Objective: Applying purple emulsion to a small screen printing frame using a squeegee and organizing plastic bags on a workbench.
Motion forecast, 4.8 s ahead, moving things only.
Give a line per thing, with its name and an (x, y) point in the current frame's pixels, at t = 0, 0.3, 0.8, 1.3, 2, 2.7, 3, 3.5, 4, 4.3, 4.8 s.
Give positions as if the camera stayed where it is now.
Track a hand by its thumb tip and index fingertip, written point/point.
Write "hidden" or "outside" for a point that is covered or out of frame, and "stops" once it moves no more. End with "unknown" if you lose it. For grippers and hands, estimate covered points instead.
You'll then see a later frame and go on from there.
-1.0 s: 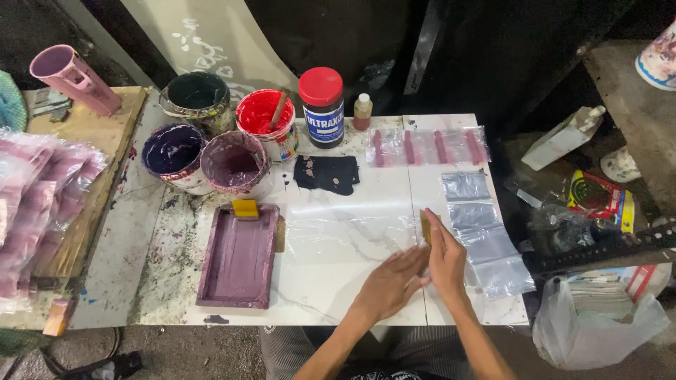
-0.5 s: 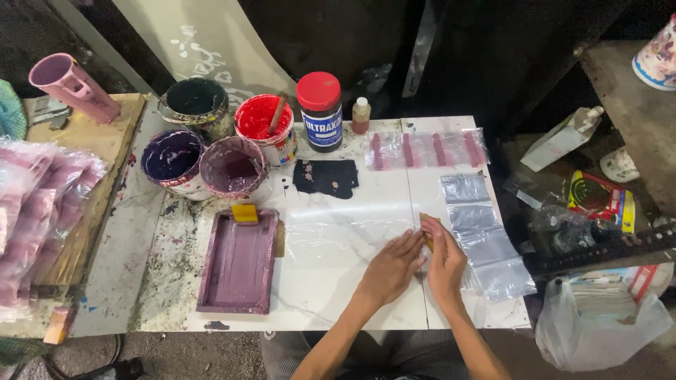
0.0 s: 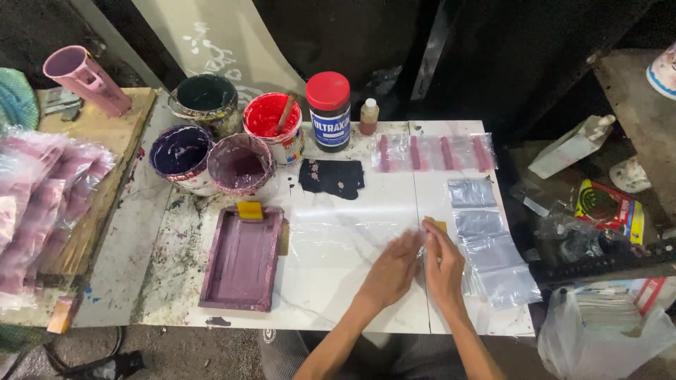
left hand: (420, 262)/(423, 239) (419, 264)/(423, 243) (424, 252)/(429, 233) (395, 267)/(388, 245) (368, 272)/(362, 249) (372, 245)/(365, 226) (352, 250)/(336, 229) (332, 245)/(315, 227) (334, 245)/(312, 230) (324, 241)/(302, 230) (334, 247)/(317, 232)
right hand: (430, 235)/(424, 222) (434, 235)/(425, 222) (436, 237)/(427, 223) (439, 239)/(428, 222) (390, 254)/(394, 225) (386, 256)/(385, 230) (390, 250)/(396, 226) stops

